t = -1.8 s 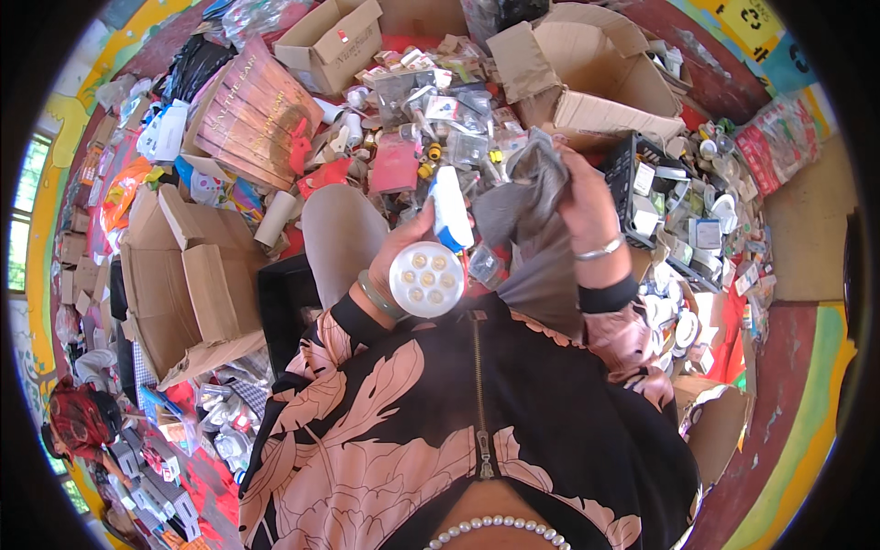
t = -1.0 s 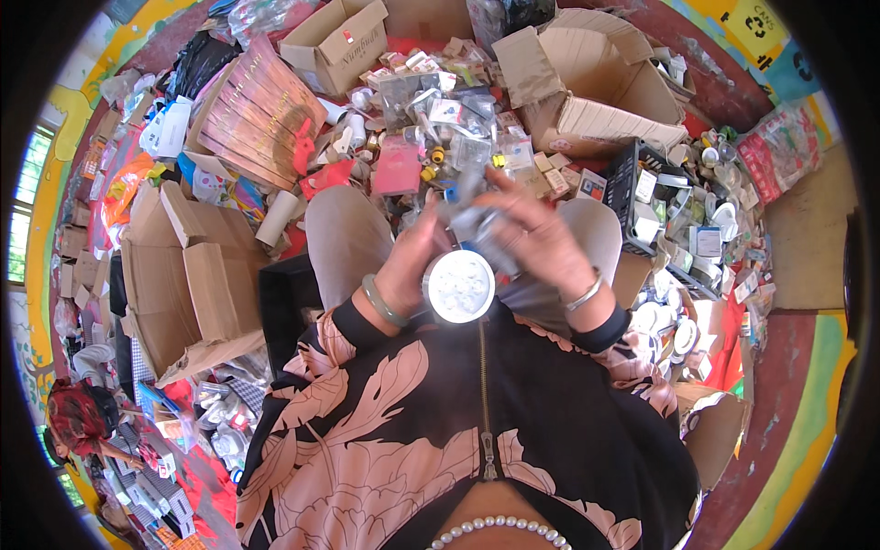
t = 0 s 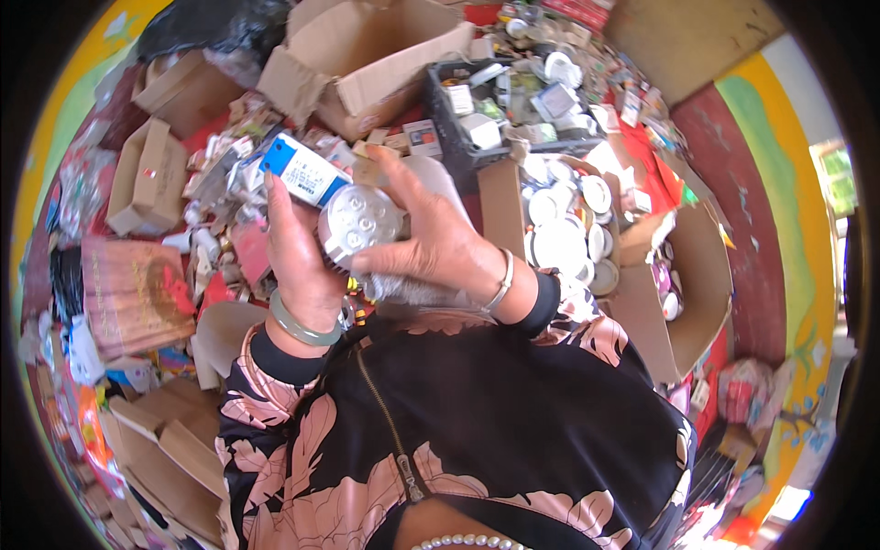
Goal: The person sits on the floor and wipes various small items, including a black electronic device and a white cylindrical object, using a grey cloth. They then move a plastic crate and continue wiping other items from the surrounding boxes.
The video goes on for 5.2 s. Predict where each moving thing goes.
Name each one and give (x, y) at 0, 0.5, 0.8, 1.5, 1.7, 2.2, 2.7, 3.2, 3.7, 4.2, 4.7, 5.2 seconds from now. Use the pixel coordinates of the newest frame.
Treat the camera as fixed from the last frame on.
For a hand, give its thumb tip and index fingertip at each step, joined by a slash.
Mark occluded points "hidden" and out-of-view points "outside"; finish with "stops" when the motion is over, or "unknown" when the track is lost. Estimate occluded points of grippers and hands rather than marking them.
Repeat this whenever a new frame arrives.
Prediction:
grey cloth: (406, 286) (622, 269) (641, 304) (587, 215) (583, 223) (585, 209) hidden hidden hidden (482, 178) (480, 179) (501, 215)
round silver LED spotlight: (360, 227) (636, 219) (655, 256) (575, 181) (573, 196) (583, 160) (574, 164) (577, 165) (581, 166) stops
small blue and white carton: (304, 170) (578, 165) (573, 167) (561, 172) stops
left hand: (272, 178)/(328, 158) (563, 149)/(577, 163) (515, 178)/(523, 188) (446, 189)/(460, 197) (442, 191)/(457, 198) (447, 193)/(461, 200) (443, 193)/(458, 198) (443, 194)/(459, 199) (435, 200)/(449, 204) (504, 219)/(491, 155) (488, 172)/(494, 161) (508, 191)/(516, 191)
right hand: (361, 283)/(378, 153) (633, 244)/(643, 192) (648, 267)/(669, 244) (573, 198)/(582, 169) (574, 215)/(577, 186) (587, 175)/(589, 147) (571, 174)/(578, 156) (568, 175)/(578, 167) (566, 172)/(579, 170) (523, 140)/(513, 133) (599, 332)/(589, 335) (513, 383)/(518, 382)

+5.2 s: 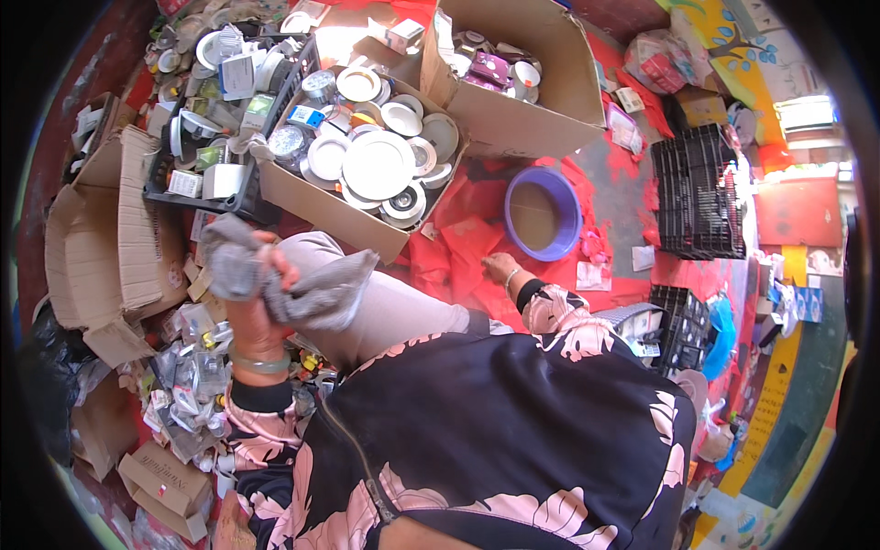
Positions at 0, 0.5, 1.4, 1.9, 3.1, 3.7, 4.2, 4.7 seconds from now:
grey cloth: (282, 279) (197, 406) (205, 371) (215, 386) (254, 442) (239, 391) (255, 402) (264, 437)
cardboard box with purple items and cups: (509, 76) (531, 65) (552, 82) (555, 77) (572, 106) stops
cardboard box of round white lamps: (364, 151) (364, 151) (364, 151) (364, 151) (360, 167) (403, 127) (415, 107) (414, 117)
left hand: (258, 260)/(266, 242) (155, 414)/(159, 402) (164, 365)/(169, 357) (176, 394)/(181, 384) (214, 445)/(218, 439) (197, 391)/(202, 384) (218, 402)/(223, 396) (227, 437)/(228, 431)
right hand: (484, 274)/(486, 268) (546, 115)/(524, 124) (615, 108)/(622, 108) (561, 122)/(573, 106) (406, 98)/(403, 87) (482, 121)/(486, 125) (506, 147)/(494, 152) (411, 188)/(406, 180)

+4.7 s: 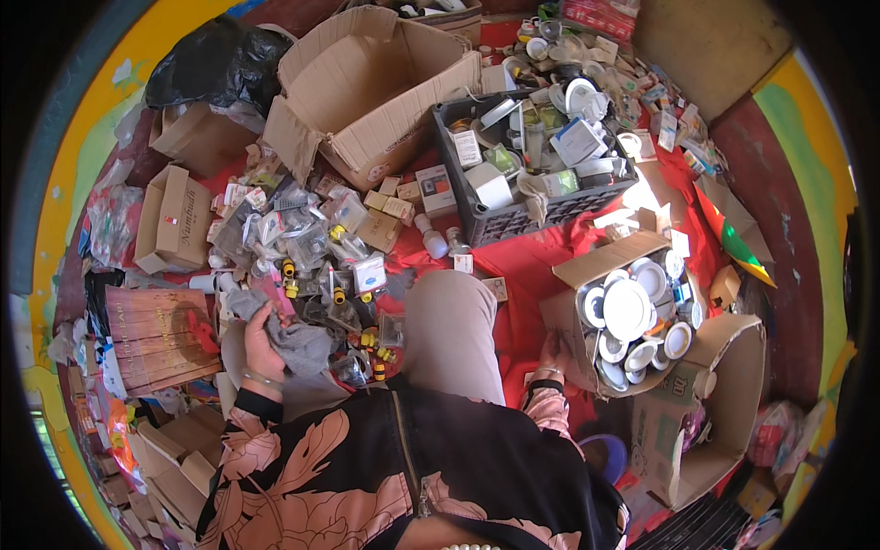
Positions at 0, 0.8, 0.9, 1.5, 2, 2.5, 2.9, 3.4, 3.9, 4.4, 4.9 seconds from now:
grey cloth: (291, 341) (339, 309) (347, 316) (444, 199) (444, 206) (440, 199) (445, 236) (395, 241) (305, 244) (336, 266) (305, 268)
cardboard box of round white lamps: (626, 313) (659, 269) (644, 280) stops
black plastic crate: (529, 158) (529, 158) (529, 158) (529, 157) (530, 166) (529, 174) (523, 190) (488, 185) (467, 214) (449, 188) (386, 181)
left hand: (271, 304)/(277, 303) (325, 274)/(331, 277) (331, 278)/(338, 280) (450, 210)/(445, 199) (453, 209)/(450, 200) (448, 210)/(443, 205) (454, 244)/(454, 236) (408, 250)/(404, 248) (324, 240)/(330, 247) (360, 275)/(352, 256) (320, 273)/(310, 251)
right hand: (562, 340)/(565, 331) (605, 306)/(608, 299) (601, 274)/(599, 269) (627, 162)/(629, 161) (622, 178)/(628, 184) (626, 200)/(621, 192) (625, 200)/(618, 188) (628, 177)/(619, 163) (518, 153)/(536, 141) (433, 178)/(449, 163) (326, 212)/(340, 204)

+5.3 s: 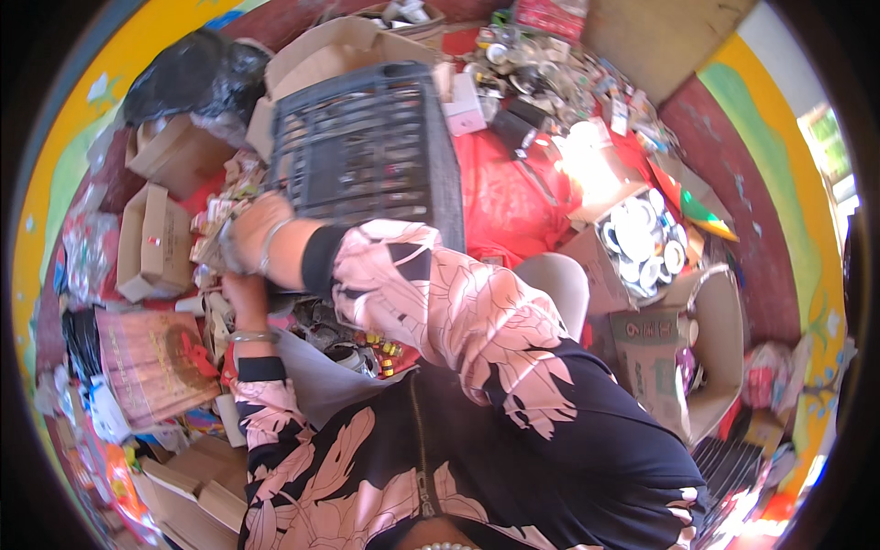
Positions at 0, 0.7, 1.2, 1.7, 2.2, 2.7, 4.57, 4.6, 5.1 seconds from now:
grey cloth: (227, 254) (201, 271) (213, 270) hidden hidden hidden (100, 360) (99, 356) (207, 83)
black plastic crate: (364, 172) (342, 221) (351, 213) (298, 223) (254, 244) (234, 242) (208, 230) (213, 224) (418, 115)
left hand: (261, 259)/(253, 250) (219, 286)/(212, 285) (222, 281)/(217, 275) (207, 324)/(201, 317) (203, 343)/(197, 336) (200, 362)/(194, 356) (69, 306)/(75, 293) (67, 299)/(73, 284) (226, 5)/(246, 1)
right hand: (249, 246)/(250, 235) (457, 192)/(460, 179) (453, 192)/(453, 211) (421, 168)/(424, 179) (363, 157)/(370, 160) (331, 138)/(332, 138) (412, 72)/(395, 64) (421, 73)/(405, 64) (550, 158)/(540, 146)

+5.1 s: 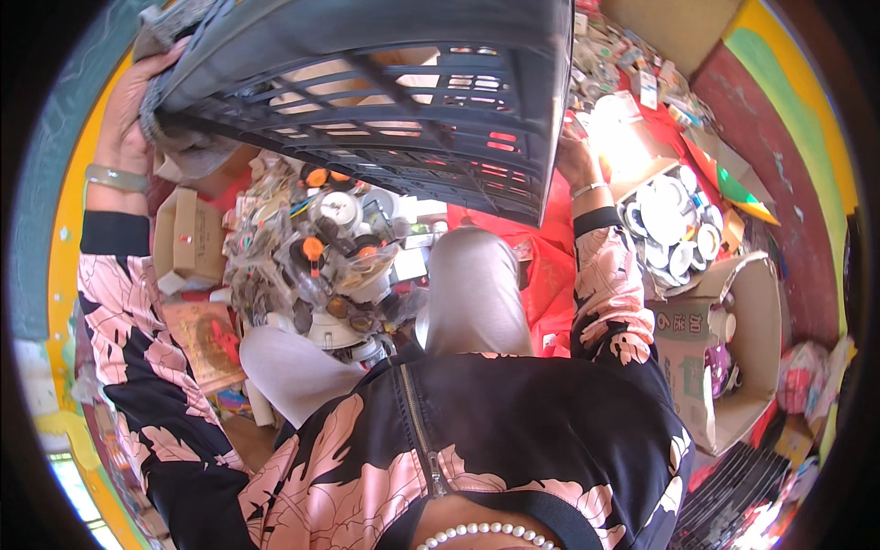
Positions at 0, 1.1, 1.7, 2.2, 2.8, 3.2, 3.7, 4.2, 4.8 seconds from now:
grey cloth: (172, 117) (527, 160) (506, 235) (450, 188) (463, 171) (501, 164) (459, 194) (371, 254) (358, 267)
black plastic crate: (385, 103) (539, 158) (525, 158) (522, 157) (512, 155) (538, 150) (531, 146) (529, 145) (520, 153)
left hand: (170, 52)/(190, 41) (509, 156)/(521, 139) (497, 226)/(513, 204) (462, 177)/(467, 181) (476, 177)/(472, 174) (517, 171)/(516, 174) (473, 193)/(474, 202) (384, 262)/(388, 260) (374, 276)/(380, 278)
right hand: (556, 132)/(544, 121) (552, 237)/(539, 235) (610, 130)/(624, 114) (615, 105)/(619, 108) (611, 156)/(615, 163) (632, 148)/(635, 150) (550, 192)/(562, 172) (551, 195)/(556, 192) (527, 219)/(532, 206)

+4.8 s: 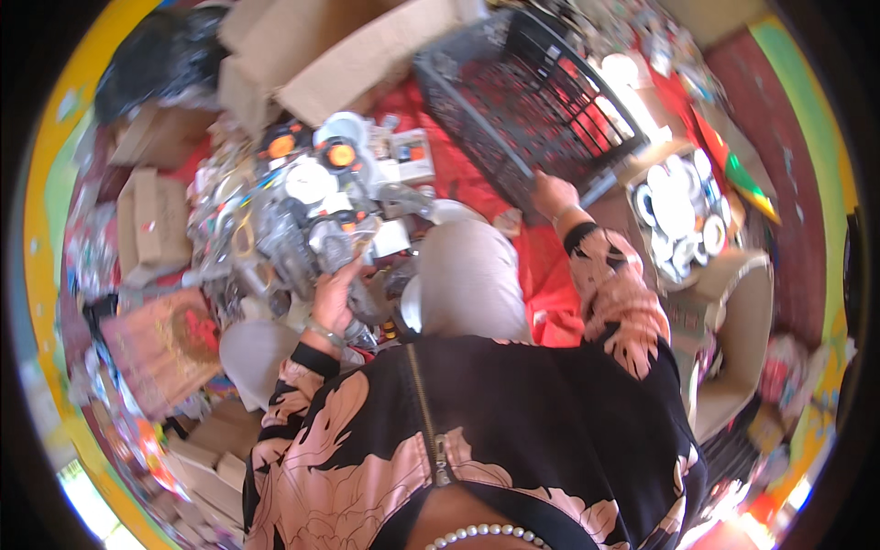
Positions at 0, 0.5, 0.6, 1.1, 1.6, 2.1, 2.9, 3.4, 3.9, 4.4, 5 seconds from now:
grey cloth: (338, 250) (335, 340) (329, 344) (373, 254) (324, 239) (345, 257) (357, 258) (363, 258) (359, 249) (364, 244) (370, 244)
yellow scissors in clear wrapper: hidden (231, 247) (231, 247) (231, 247) (250, 219) (209, 236) (305, 245) (305, 245) (304, 242) (311, 233) (315, 229)
dark scissors in clear wrapper: hidden hidden hidden hidden hidden hidden (238, 258) (250, 245) (199, 238) (228, 229) (279, 209)
left hand: (358, 262)/(364, 261) (307, 321)/(312, 314) (308, 333)/(311, 322) (291, 317)/(300, 315) (264, 230)/(265, 236) (248, 267)/(244, 275) (218, 249)/(206, 256) (239, 255)/(239, 248) (217, 254)/(217, 243) (221, 255)/(221, 244) (281, 228)/(265, 220)
right hand: (533, 192)/(539, 177) (340, 335)/(333, 309) (340, 338)/(338, 318) (372, 201)/(370, 212) (283, 210)/(287, 215) (302, 242)/(291, 239) (316, 220)/(319, 229) (319, 225)/(323, 233) (323, 224)/(327, 232) (324, 207)/(325, 214) (334, 211)/(337, 219)

